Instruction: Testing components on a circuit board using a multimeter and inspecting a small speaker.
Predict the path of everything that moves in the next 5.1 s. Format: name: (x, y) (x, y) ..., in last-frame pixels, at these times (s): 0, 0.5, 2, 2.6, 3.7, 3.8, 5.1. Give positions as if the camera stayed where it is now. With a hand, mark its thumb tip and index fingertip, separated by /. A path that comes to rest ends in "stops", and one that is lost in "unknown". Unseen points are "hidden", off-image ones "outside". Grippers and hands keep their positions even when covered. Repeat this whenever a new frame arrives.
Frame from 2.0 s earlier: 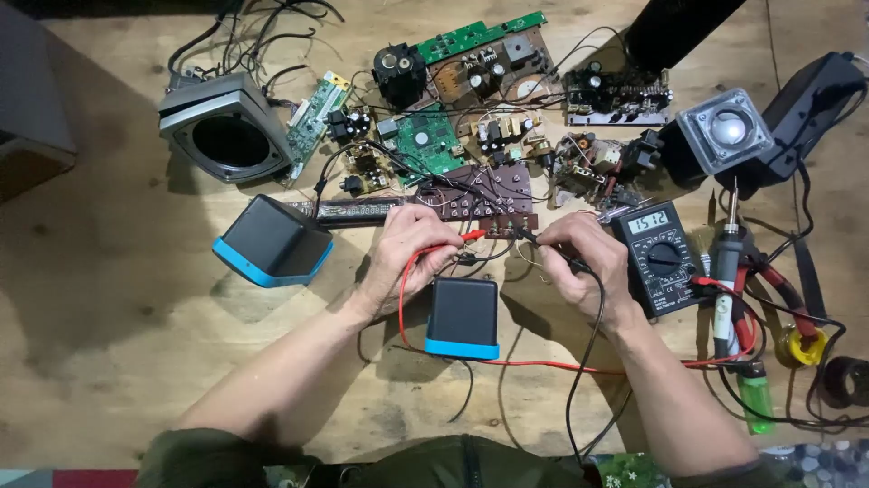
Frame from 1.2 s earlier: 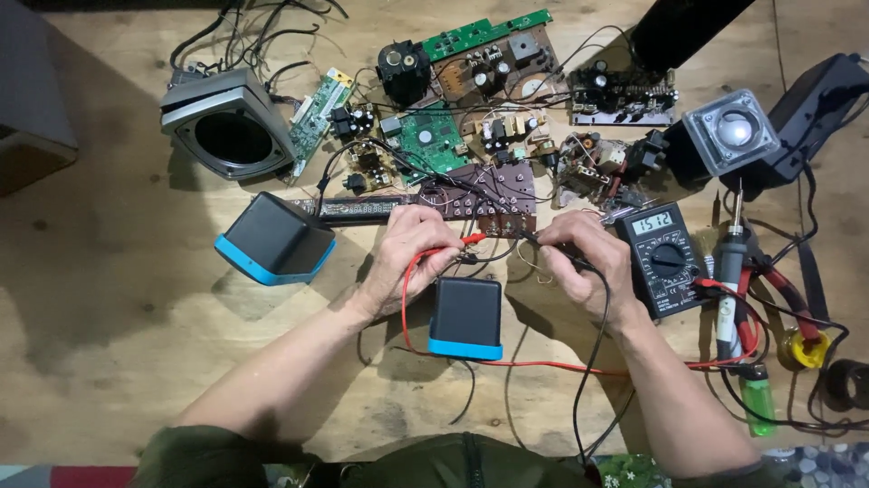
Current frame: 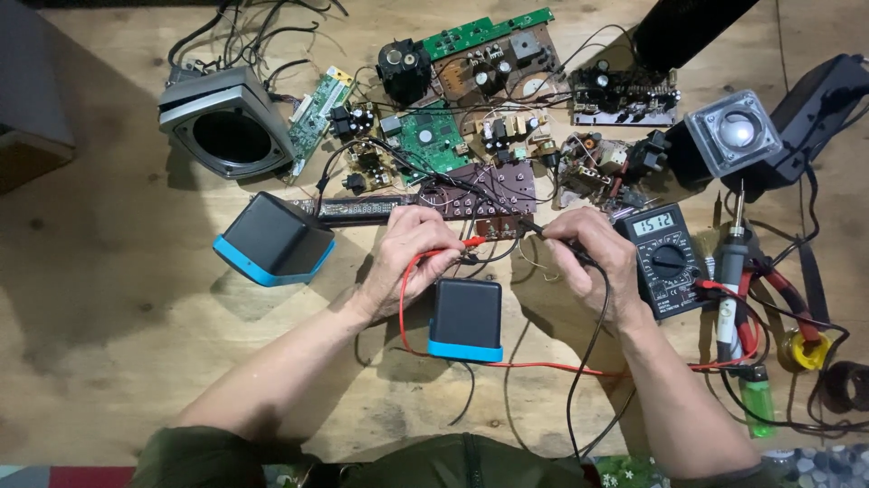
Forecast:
black multimeter probe: (549, 236) (546, 235) (551, 234) (551, 234) (528, 250) stops
right hand: (546, 241)/(545, 237) (543, 239)/(543, 234) (553, 235)/(551, 234) (553, 238)/(552, 235) (525, 254)/(523, 248) (526, 253)/(523, 247) (521, 251)/(517, 245)

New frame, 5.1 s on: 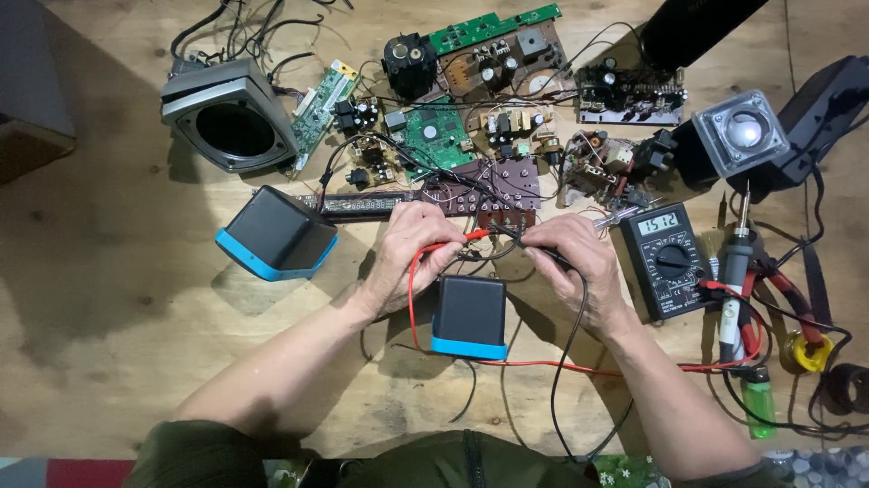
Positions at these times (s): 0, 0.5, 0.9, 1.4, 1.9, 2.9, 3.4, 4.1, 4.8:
black multimeter probe: (530, 243) (530, 243) (541, 240) (556, 239) (542, 238) (555, 242) (550, 244) (530, 248) (528, 249)
right hand: (526, 249)/(522, 242) (526, 249)/(522, 242) (538, 244)/(535, 241) (556, 240)/(557, 240) (536, 242)/(534, 236) (555, 242)/(554, 241) (551, 244)/(549, 243) (529, 253)/(527, 252) (527, 254)/(525, 251)

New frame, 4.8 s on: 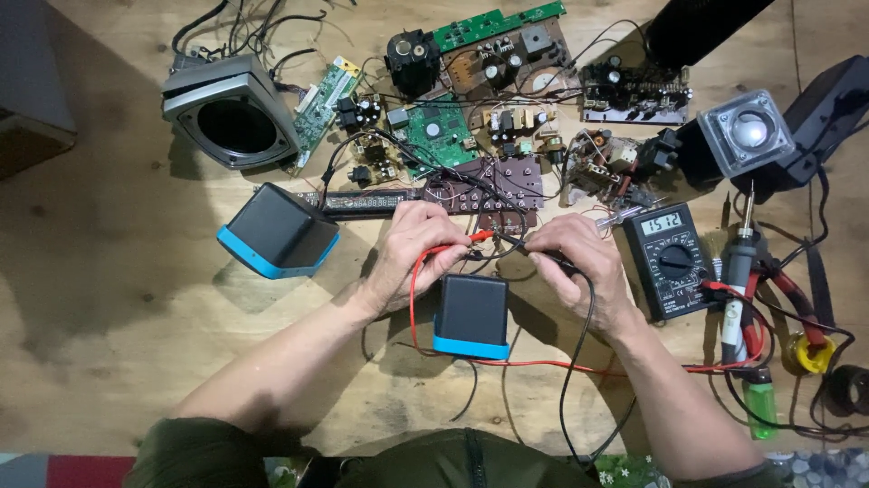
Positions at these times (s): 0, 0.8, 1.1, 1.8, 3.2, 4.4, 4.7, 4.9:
black multimeter probe: (531, 248) (534, 246) (535, 247) (541, 246) (557, 229) stops
right hand: (530, 253)/(528, 250) (531, 251)/(528, 247) (530, 250)/(530, 245) (538, 245)/(537, 242) (558, 234)/(558, 229) stops

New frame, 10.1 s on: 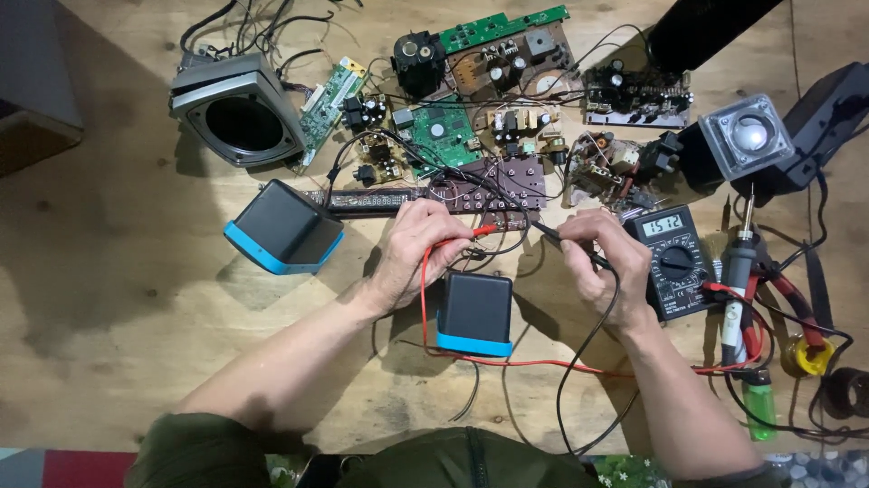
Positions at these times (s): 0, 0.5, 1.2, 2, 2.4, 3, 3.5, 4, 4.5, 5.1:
red multimeter probe: (474, 233) (474, 232) (470, 230) (445, 211) (427, 196) (424, 200) (421, 196) (401, 192) (407, 197) (409, 200)
black multimeter probe: (562, 237) (555, 241) (565, 233) (546, 206) (513, 207) (507, 212) (503, 210) (487, 219) stops
left hand: (468, 239)/(473, 234) (468, 239)/(471, 233) (461, 239)/(466, 232) (438, 218)/(440, 215) (418, 206)/(421, 203) (421, 206)/(424, 204) (413, 204)/(420, 200) (389, 198)/(400, 198) (393, 201)/(404, 200) (397, 199)/(406, 204)
right hand: (561, 238)/(561, 238) (556, 239)/(555, 241) (566, 232)/(566, 232) (543, 212)/(547, 201) (503, 206)/(505, 199) (499, 211)/(500, 207) (497, 211)/(497, 205) (484, 225)/(482, 215) stops

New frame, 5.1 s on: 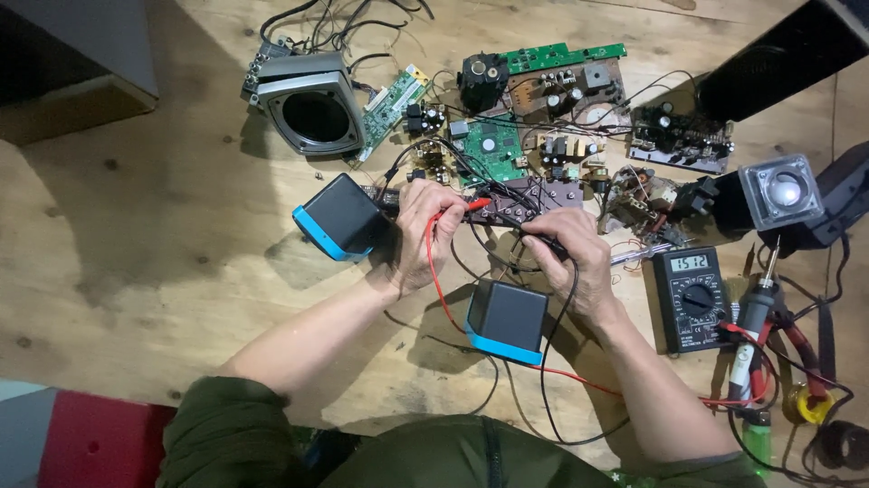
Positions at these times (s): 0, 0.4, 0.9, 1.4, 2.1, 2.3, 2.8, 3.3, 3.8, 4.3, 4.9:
left hand: (458, 205)/(462, 210) (459, 205)/(462, 215) (458, 207)/(461, 217) (457, 203)/(459, 212) (459, 202)/(459, 213) (459, 202)/(459, 213) (461, 203)/(458, 215) (465, 215)/(458, 224) (476, 228)/(465, 232) stops
right hand: (525, 238)/(524, 229) (525, 237)/(525, 230) (524, 235)/(524, 223) (532, 228)/(532, 208) (519, 219)/(521, 207) (521, 216)/(523, 204) (528, 219)/(529, 208) stops

